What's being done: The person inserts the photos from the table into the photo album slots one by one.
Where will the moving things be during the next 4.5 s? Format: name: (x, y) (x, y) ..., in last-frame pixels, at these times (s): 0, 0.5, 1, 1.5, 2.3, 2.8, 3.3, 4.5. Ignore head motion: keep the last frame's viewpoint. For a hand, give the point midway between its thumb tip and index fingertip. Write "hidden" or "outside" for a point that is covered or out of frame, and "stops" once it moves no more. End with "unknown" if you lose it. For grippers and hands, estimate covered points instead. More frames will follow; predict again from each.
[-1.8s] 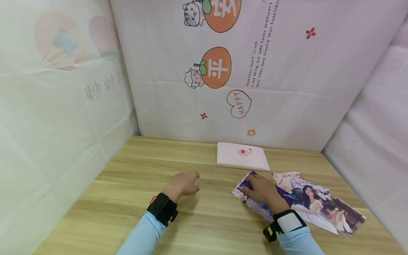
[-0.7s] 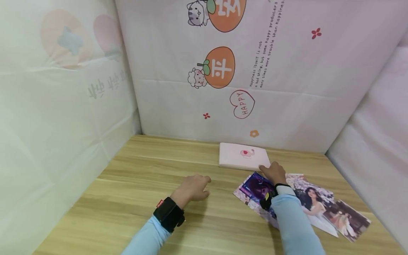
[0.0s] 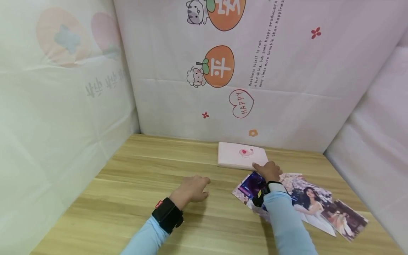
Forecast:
pink photo album with elephant cover: (242, 156) (242, 156) (243, 156) (243, 154) (242, 154) (246, 151) (239, 159) (222, 202)
left hand: (213, 188) (212, 188) (211, 185) (211, 183) (210, 186) (206, 182) (202, 186) (190, 202)
right hand: (264, 167) (266, 168) (267, 168) (268, 162) (267, 160) (270, 159) (267, 169) (254, 212)

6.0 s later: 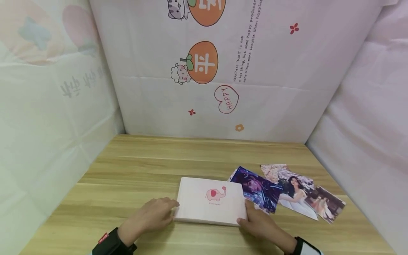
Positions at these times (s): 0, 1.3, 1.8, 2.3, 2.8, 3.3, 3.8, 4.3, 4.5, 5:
left hand: (179, 211) (197, 221) (196, 214) (197, 211) (195, 204) (193, 202) (200, 192) (210, 176) stops
right hand: (247, 210) (257, 230) stops

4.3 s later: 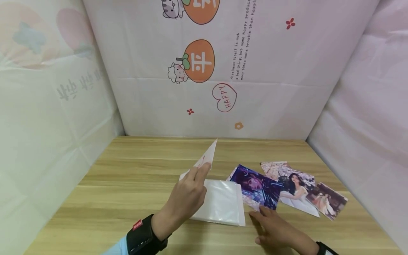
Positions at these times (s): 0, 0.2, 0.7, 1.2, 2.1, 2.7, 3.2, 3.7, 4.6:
pink photo album with elephant cover: (210, 200) (211, 200) (211, 201) (208, 200) (196, 200) (193, 200) (192, 201) (191, 201) hidden
left hand: (207, 175) (210, 173) (209, 174) (183, 171) (130, 177) (123, 193) (120, 202) (121, 206) unknown

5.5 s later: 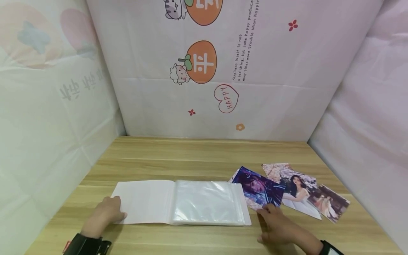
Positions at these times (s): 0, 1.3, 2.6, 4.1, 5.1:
purple-blue portrait photo: (259, 188) (258, 189) (266, 178) (234, 173) (218, 185)
left hand: (125, 212) (125, 211) (126, 212) (169, 194) (187, 179)
right hand: (261, 224) (278, 187) (291, 178) (253, 188) (239, 199)

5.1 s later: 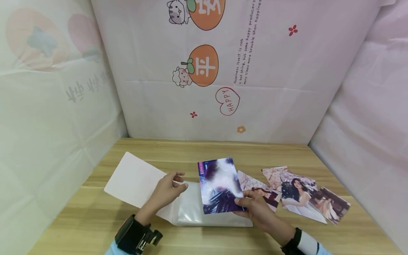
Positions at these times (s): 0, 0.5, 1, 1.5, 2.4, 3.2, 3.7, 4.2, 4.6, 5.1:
purple-blue portrait photo: (221, 186) (213, 192) (212, 193) (209, 194) (203, 198) (184, 187) (156, 185) (149, 184) (153, 185) (154, 187)
left hand: (190, 180) (194, 172) (195, 173) (191, 173) (187, 176) (164, 176) (136, 184) (129, 184) (134, 184) (134, 183)
right hand: (242, 199) (233, 205) (233, 204) (243, 206) (245, 223) (245, 222) unknown

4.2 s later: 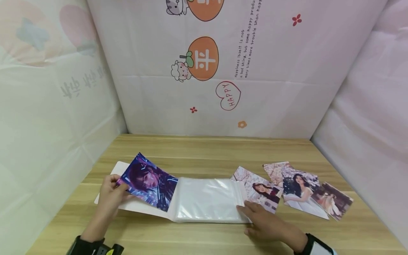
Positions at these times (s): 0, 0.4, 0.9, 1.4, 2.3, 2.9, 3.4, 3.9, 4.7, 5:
purple-blue portrait photo: (149, 182) (152, 183) (154, 185) (155, 187) (157, 190) (166, 194) (171, 197) (175, 197) (188, 198) (193, 198)
left hand: (128, 182) (133, 182) (133, 182) (134, 186) (135, 190) (144, 191) (149, 195) (152, 198) (166, 198) (169, 198)

